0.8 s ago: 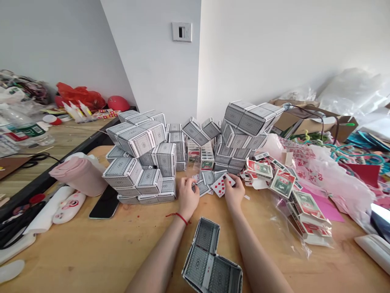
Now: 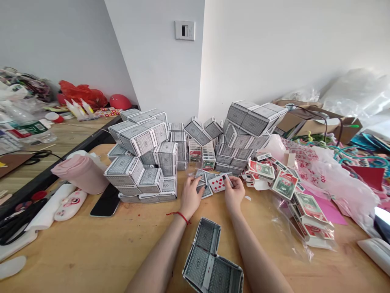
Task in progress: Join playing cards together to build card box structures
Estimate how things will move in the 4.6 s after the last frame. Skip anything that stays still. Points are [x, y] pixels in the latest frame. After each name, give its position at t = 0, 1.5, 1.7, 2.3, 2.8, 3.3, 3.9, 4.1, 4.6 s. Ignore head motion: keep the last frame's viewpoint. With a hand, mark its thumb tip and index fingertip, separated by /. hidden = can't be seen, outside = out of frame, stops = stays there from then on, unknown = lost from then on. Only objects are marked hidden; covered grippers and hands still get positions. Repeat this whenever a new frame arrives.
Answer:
red diamonds playing card: [218, 184] [225, 180] [225, 181] [225, 180] [224, 180] [218, 179] [208, 183] stops
folded gray-backed playing card: [207, 177] [209, 177] [209, 178] [210, 178] [208, 177] [203, 178] [192, 181] stops
left hand: [203, 188]/[203, 177] [203, 189]/[203, 177] [203, 189]/[203, 178] [203, 189]/[204, 179] [203, 188]/[203, 179] [199, 184]/[198, 178] [191, 179]/[190, 177] stops
right hand: [226, 178]/[228, 179] [235, 179]/[237, 180] [234, 180]/[236, 179] [235, 181]/[238, 179] [232, 180]/[236, 179] [221, 180]/[223, 181] [213, 184]/[214, 187] stops

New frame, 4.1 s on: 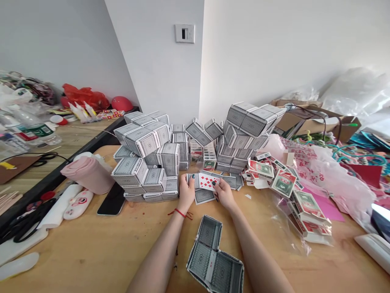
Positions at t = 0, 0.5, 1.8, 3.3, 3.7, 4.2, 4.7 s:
folded gray-backed playing card: [193, 180] [194, 182] [201, 184] [195, 181] stops
left hand: [192, 178]/[191, 176] [194, 179]/[193, 176] [200, 180]/[201, 180] [196, 179]/[195, 176] stops
right hand: [213, 183]/[216, 186] [214, 184]/[216, 185] [211, 184]/[212, 186] [222, 178]/[224, 180] [220, 180]/[222, 175] stops

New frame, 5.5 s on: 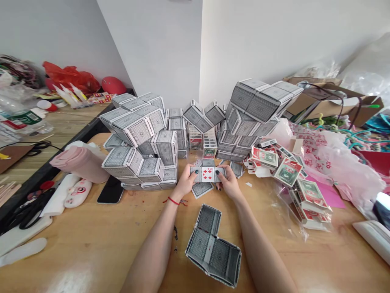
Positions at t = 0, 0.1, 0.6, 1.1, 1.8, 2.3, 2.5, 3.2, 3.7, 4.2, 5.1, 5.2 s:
red diamonds playing card: [208, 174] [208, 174] [207, 176] [205, 175] [203, 171] [203, 176] [202, 176] [202, 174] [200, 172] [200, 172] [201, 176] [201, 176]
gray-backed playing card: [202, 189] [202, 189] [202, 189] [202, 189] [203, 190] [207, 191] [208, 191] [210, 188] [219, 180] [218, 181] [214, 181] [214, 181]
right hand: [218, 172]/[219, 168] [218, 173]/[219, 170] [215, 175]/[213, 170] [213, 175]/[211, 169] [203, 191]/[211, 179] [206, 190]/[212, 183] [207, 197]/[211, 180] [211, 190]/[212, 182] [222, 176]/[221, 175] [222, 176]/[222, 176] [220, 178]/[220, 180] [221, 177]/[221, 181]

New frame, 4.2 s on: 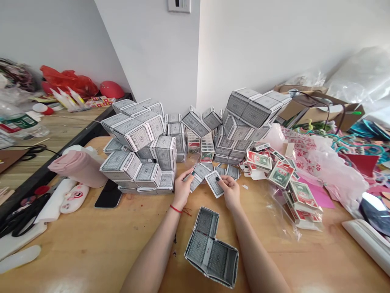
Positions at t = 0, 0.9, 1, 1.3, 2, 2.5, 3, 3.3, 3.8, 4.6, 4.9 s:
red diamonds playing card: [198, 175] [199, 179] [199, 179] [200, 181] [201, 182] [200, 182] hidden hidden hidden hidden hidden
folded gray-backed playing card: [194, 181] [196, 184] [196, 184] [198, 186] [199, 187] [198, 187] [197, 194] [199, 194] [202, 195] [202, 195] [198, 193]
gray-backed playing card: [216, 184] [212, 184] [212, 184] [213, 184] [212, 183] [213, 184] [211, 182] [209, 180] [209, 180] [209, 179] [201, 175]
left hand: [194, 175]/[193, 169] [197, 179]/[197, 174] [197, 179]/[198, 174] [199, 180]/[199, 175] [201, 181]/[201, 176] [198, 180]/[198, 175] [200, 179]/[199, 171] [198, 178]/[198, 170] [202, 179]/[202, 171] [200, 179]/[200, 170] [193, 177]/[192, 170]
right hand: [220, 179]/[219, 179] [218, 181]/[217, 183] [218, 180]/[218, 184] [220, 180]/[219, 182] [220, 181]/[218, 179] [220, 180]/[219, 181] [218, 180]/[218, 180] [217, 179]/[218, 185] [216, 178]/[216, 185] [221, 177]/[217, 185] [213, 173]/[214, 169]

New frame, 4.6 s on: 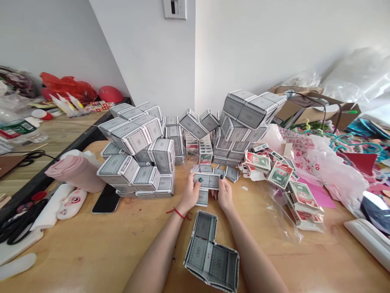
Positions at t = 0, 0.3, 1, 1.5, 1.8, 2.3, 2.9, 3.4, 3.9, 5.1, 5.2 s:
folded gray-backed playing card: [202, 197] [197, 195] [198, 196] [197, 197] [197, 197] [196, 202] [194, 206] stops
gray-backed playing card: [208, 181] [200, 177] [200, 178] [199, 180] [199, 179] [199, 184] [200, 189] stops
folded gray-backed playing card: [219, 172] [217, 174] [216, 173] [218, 182] [220, 184] [218, 187] [219, 192] stops
left hand: [199, 181]/[199, 172] [192, 179]/[191, 172] [191, 182]/[190, 175] [189, 183]/[188, 176] [190, 182]/[189, 176] [190, 186]/[190, 177] [190, 190]/[190, 180] stops
right hand: [220, 178]/[216, 186] [213, 175]/[213, 170] [216, 171]/[216, 171] [222, 185]/[222, 177] [224, 188]/[224, 180] [221, 188]/[221, 180] [218, 191]/[220, 186] [214, 196]/[213, 184] [213, 200]/[213, 184] [215, 196]/[213, 186] [215, 196]/[213, 187]

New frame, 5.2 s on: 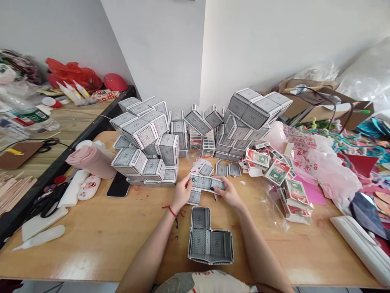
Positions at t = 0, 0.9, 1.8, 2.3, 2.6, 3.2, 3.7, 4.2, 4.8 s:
folded gray-backed playing card: [194, 197] [195, 196] [195, 197] [194, 185] [196, 188] [193, 187] [190, 187] stops
folded gray-backed playing card: [217, 186] [216, 184] [210, 184] [212, 183] [214, 194] [213, 186] [209, 184] [210, 185] [210, 196]
left hand: [193, 181]/[193, 173] [193, 181]/[193, 172] [196, 182]/[195, 173] [196, 184]/[196, 184] [199, 186]/[197, 189] [195, 183]/[195, 189] [189, 181]/[191, 183] [188, 182]/[190, 183] [189, 185]/[191, 182]
right hand: [214, 189]/[213, 180] [213, 188]/[213, 179] [206, 186]/[206, 178] [214, 182]/[213, 176] [211, 183]/[208, 175] [220, 174]/[208, 177] [213, 172]/[208, 172] [201, 181]/[199, 170] [218, 173]/[216, 168]

